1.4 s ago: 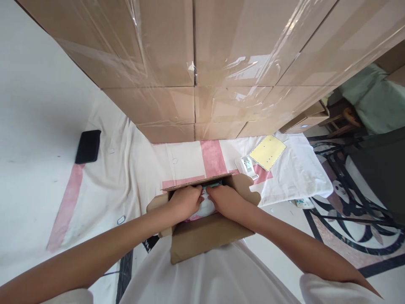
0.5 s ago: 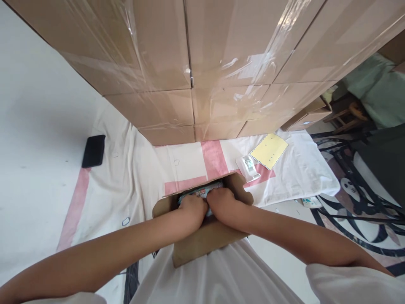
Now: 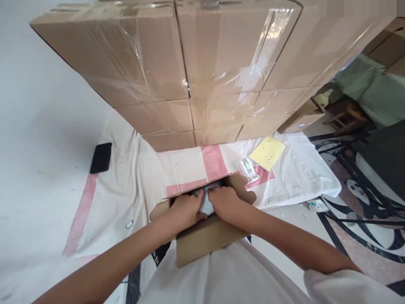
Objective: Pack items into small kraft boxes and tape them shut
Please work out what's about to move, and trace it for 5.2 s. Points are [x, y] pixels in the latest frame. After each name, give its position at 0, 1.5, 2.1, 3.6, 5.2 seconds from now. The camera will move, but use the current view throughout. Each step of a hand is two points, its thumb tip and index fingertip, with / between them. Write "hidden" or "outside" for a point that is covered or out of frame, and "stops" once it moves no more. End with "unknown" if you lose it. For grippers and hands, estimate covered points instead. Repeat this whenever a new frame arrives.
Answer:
small kraft cardboard box: [205, 216] [206, 212] [210, 217] [194, 205] [183, 180]
pale blue and pink plastic packet: [206, 201] [210, 201] [208, 200] [190, 197] hidden
left hand: [203, 215]/[202, 194] [206, 211]/[204, 207] [201, 212]/[199, 204] [163, 222]/[153, 205] [190, 213]/[186, 197]

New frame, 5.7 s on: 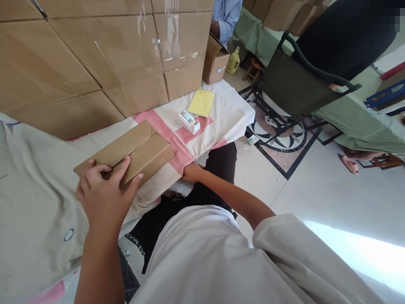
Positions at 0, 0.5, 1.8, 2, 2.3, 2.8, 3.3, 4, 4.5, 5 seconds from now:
small kraft cardboard box: [128, 159] [128, 157] [122, 134] stops
left hand: [141, 173]/[127, 160] [137, 170]/[127, 159] [188, 111]/[190, 108] [188, 110]/[190, 109] [188, 109]/[190, 109] [187, 108]/[190, 109] [188, 109]/[190, 110] [188, 109]/[191, 110] [187, 109]/[190, 108] [188, 111]/[187, 107]
right hand: [180, 175]/[179, 171] [166, 190]/[170, 185] [204, 89]/[197, 104] [203, 92]/[196, 104] [192, 87]/[188, 100] [182, 89]/[180, 99] [181, 91]/[179, 101] [183, 90]/[181, 101] stops

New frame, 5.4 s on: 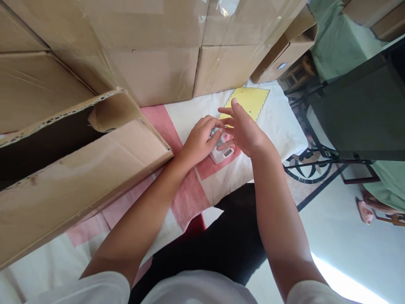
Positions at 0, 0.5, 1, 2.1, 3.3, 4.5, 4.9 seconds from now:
left hand: [222, 129]/[223, 131] [219, 125]/[219, 133] [216, 121]/[217, 129] [217, 121]/[217, 131] [220, 123]/[219, 131] stops
right hand: [229, 97]/[214, 109] [226, 98]/[213, 111] [225, 97]/[213, 116] [222, 138]/[218, 114] [236, 154]/[230, 146] [247, 166]/[243, 167] [248, 169]/[241, 174]

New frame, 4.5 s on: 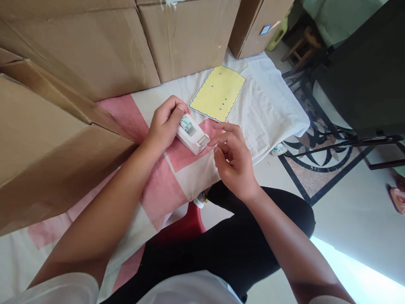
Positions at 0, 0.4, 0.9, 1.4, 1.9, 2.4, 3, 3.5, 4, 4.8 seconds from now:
right hand: [218, 149]/[208, 149] [220, 152]/[207, 157] [221, 160]/[209, 168] [223, 156]/[210, 140] [213, 158]/[198, 144] [214, 153]/[203, 129] [222, 112]/[216, 123] [219, 132]/[215, 141] [207, 156]/[210, 143] [208, 152]/[211, 155]

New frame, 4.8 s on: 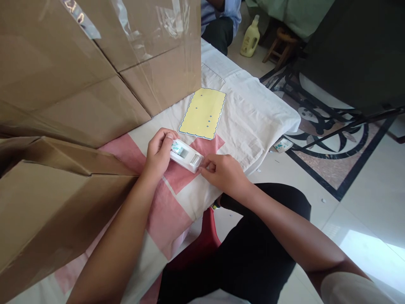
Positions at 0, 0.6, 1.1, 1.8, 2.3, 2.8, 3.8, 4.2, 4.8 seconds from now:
strip of clear tape: [201, 166] [206, 165] [207, 165] [207, 166] [205, 166] [207, 165] [207, 162] [190, 137] [98, 189]
left hand: [171, 134]/[176, 140] [172, 134]/[175, 141] [172, 134]/[175, 141] [172, 134]/[176, 141] [172, 135]/[176, 141] [172, 134]/[175, 141] [172, 133]/[175, 141] [170, 133]/[175, 139] [79, 179]/[96, 173]
right hand: [203, 170]/[206, 172] [210, 168]/[222, 172] [204, 169]/[224, 171] [206, 168]/[221, 170] [203, 168]/[218, 169] [208, 170]/[226, 168] [211, 167]/[230, 165] [182, 134]/[209, 139] [73, 218]/[137, 188]

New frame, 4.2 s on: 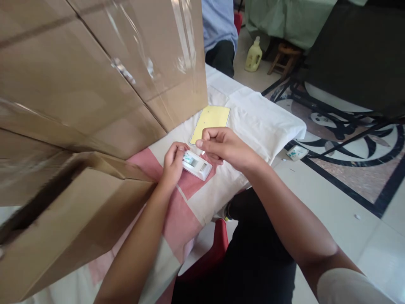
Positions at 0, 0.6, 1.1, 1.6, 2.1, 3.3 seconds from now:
strip of clear tape: [197, 148] [134, 185] hidden hidden hidden hidden
left hand: [182, 145]/[186, 150] [125, 177]/[133, 174] outside outside unknown
right hand: [190, 145]/[212, 148] [122, 201]/[158, 186] [106, 272]/[128, 255] [131, 250]/[141, 252] [125, 260]/[139, 257] [127, 258]/[139, 253]

